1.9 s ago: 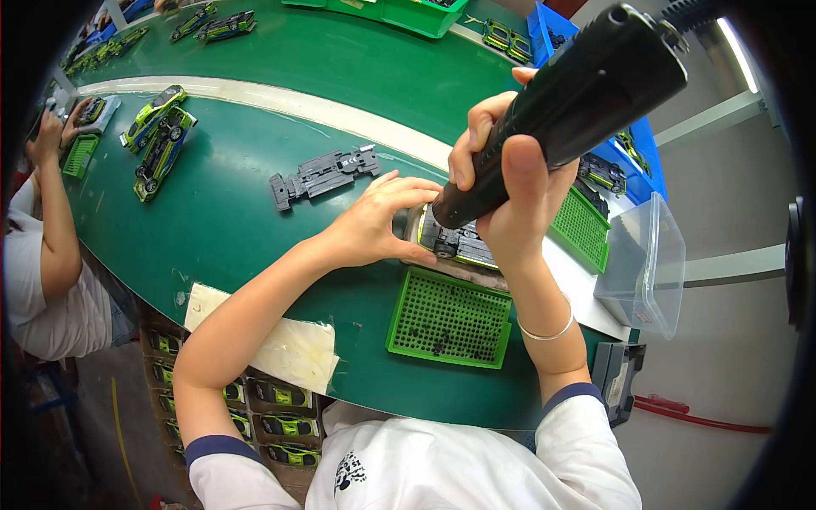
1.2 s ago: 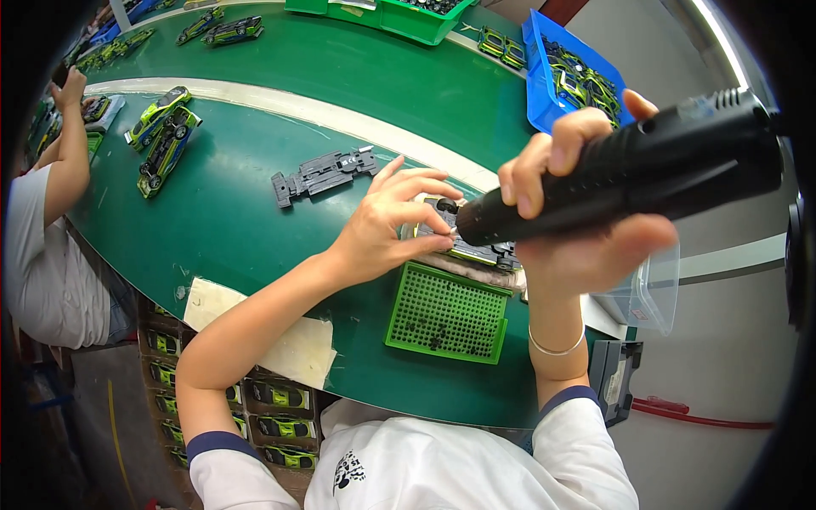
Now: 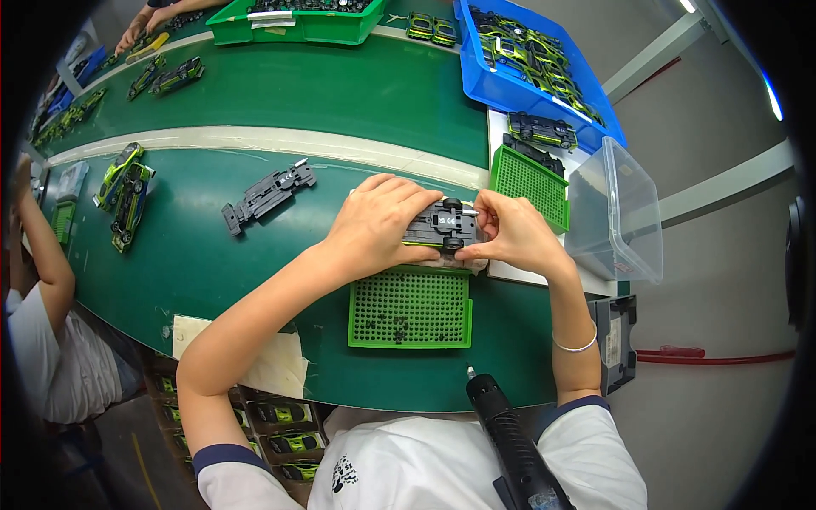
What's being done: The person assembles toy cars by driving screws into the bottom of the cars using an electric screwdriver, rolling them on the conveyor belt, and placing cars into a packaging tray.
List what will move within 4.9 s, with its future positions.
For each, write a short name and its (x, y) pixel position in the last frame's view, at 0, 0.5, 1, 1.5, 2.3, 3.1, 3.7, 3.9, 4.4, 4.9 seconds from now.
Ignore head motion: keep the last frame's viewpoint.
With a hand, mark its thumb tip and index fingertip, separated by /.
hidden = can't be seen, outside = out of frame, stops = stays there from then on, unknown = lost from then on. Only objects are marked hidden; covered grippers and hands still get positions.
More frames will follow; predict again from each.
lime green toy car: (427, 226) (428, 224) (422, 219) (417, 221) (404, 218) (417, 221) stops
dark gray chassis plate: (430, 223) (429, 220) (430, 206) (337, 169) (333, 159) (379, 177) (323, 156) (324, 133) (337, 135) (364, 160)
left hand: (430, 250)/(437, 196) (438, 244)/(436, 197) (431, 228)/(431, 179) (369, 207)/(361, 143) (368, 218)/(355, 154) (388, 236)/(394, 161) (336, 186)/(334, 128) (334, 168)/(332, 112) (338, 160)/(333, 115) (361, 192)/(346, 160)
right hand: (461, 257)/(490, 223) (459, 260)/(473, 215) (458, 261)/(460, 210) (458, 257)/(464, 200) (395, 246)/(404, 184) (477, 217)/(477, 178) (449, 254)/(453, 199) (449, 254)/(453, 199) (450, 256)/(453, 199) (455, 243)/(459, 180)

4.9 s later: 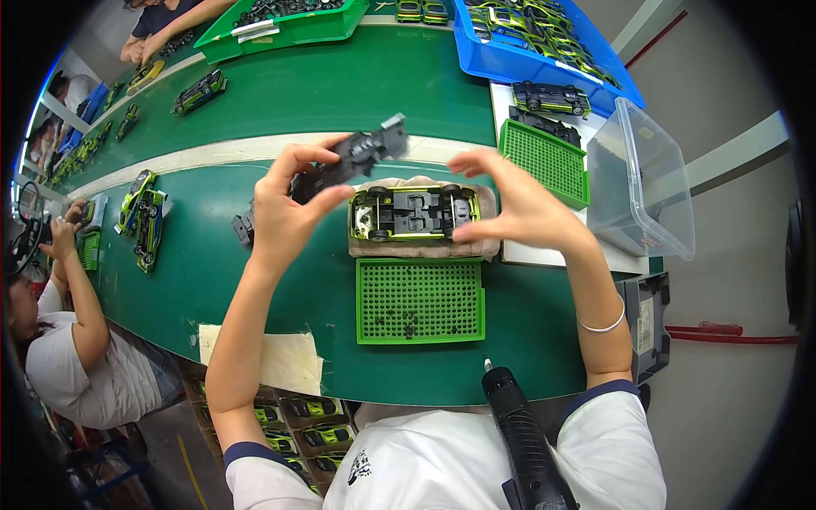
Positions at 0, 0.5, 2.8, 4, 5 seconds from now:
black electric screwdriver: (522, 437) (522, 437) (566, 431) (596, 326) (590, 314)
dark gray chassis plate: (349, 158) (429, 178) (426, 210) (415, 208) (415, 208)
left hand: (351, 190)/(332, 161) (394, 212)/(384, 162) (429, 269)/(437, 200) (452, 312)/(433, 232) (444, 270)/(455, 208)
right hand: (458, 230)/(457, 163) (476, 160)/(461, 158) (586, 459)/(570, 484) (582, 385)/(581, 300) (589, 370)/(566, 273)

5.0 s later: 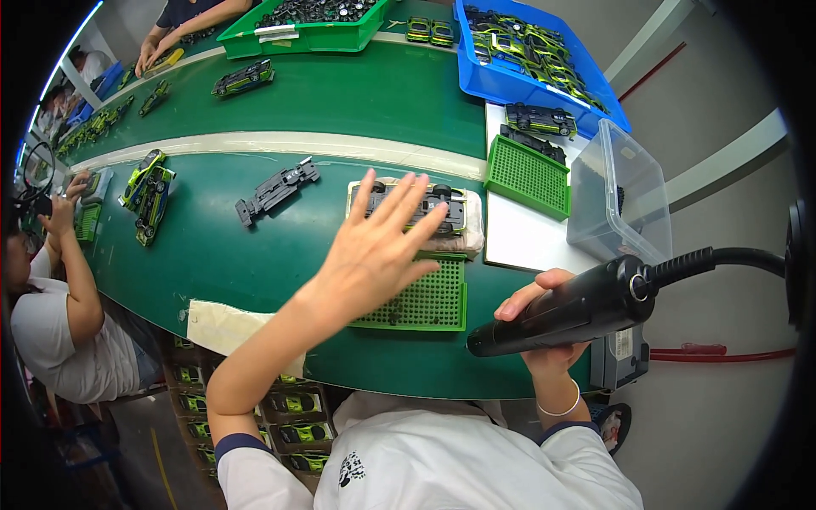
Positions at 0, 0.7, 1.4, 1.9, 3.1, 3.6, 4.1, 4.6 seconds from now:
black electric screwdriver: (567, 310) (561, 291) (474, 205) (462, 200) (371, 83) (444, 206) (430, 200) (590, 152)
lime green toy car: (411, 209) (412, 209) (391, 208) (391, 208) (378, 209) (385, 207) (380, 209) (409, 207)
dark gray chassis plate: (411, 207) (413, 206) (390, 206) (390, 206) (378, 208) (385, 205) (380, 207) (410, 205)
left hand: (431, 265)/(444, 206) (400, 242)/(427, 199) (377, 247)/(409, 198) (366, 243)/(374, 169) (372, 243)/(376, 186) (371, 239)/(385, 182) (370, 242)/(383, 181) (418, 244)/(442, 205)
right hand: (565, 351)/(543, 266) (534, 340)/(557, 245) (453, 264)/(447, 151) (446, 292)/(433, 160) (344, 131)/(351, 78) (492, 314)/(430, 150) (448, 301)/(402, 168) (633, 226)/(585, 85)

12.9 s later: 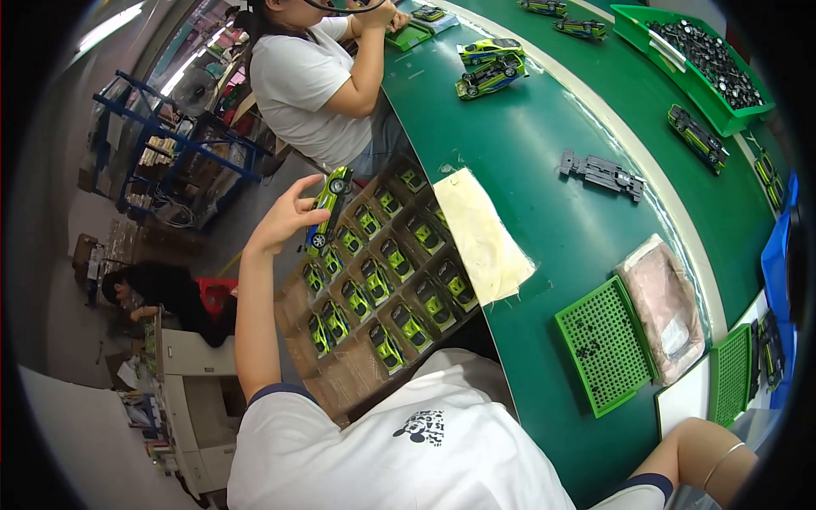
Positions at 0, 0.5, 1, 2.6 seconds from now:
lime green toy car: (326, 210) (365, 165) (503, 110) (465, 107)
dark gray chassis plate: hidden (368, 167) (504, 111) hidden
left hand: (328, 215)/(322, 179) (349, 145)/(380, 144) (416, 95)/(515, 73) (472, 122)/(442, 73)

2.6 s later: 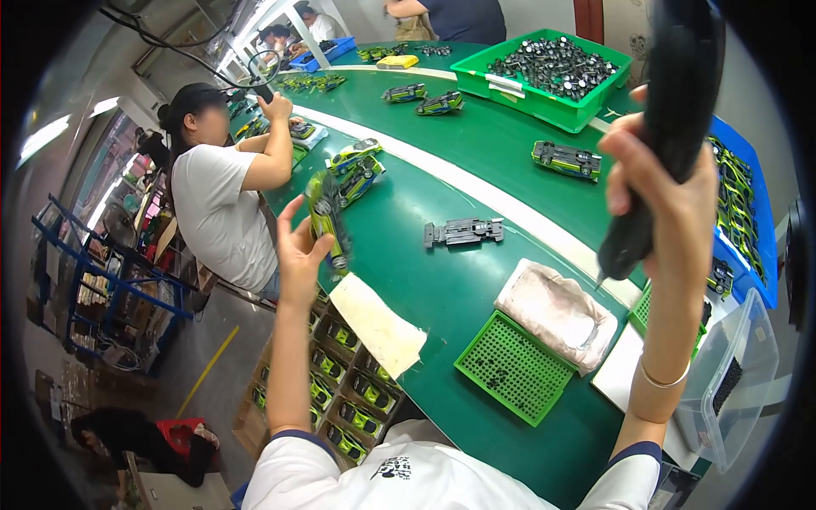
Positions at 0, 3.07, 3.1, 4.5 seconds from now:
black electric screwdriver: (666, 127) (784, 291) (780, 286) (610, 359)
lime green toy car: (566, 159) (554, 183) (552, 186) (560, 306)
left hand: (333, 236)/(306, 199) (560, 155)/(566, 174) (555, 156)/(564, 177) (539, 324)/(566, 269)

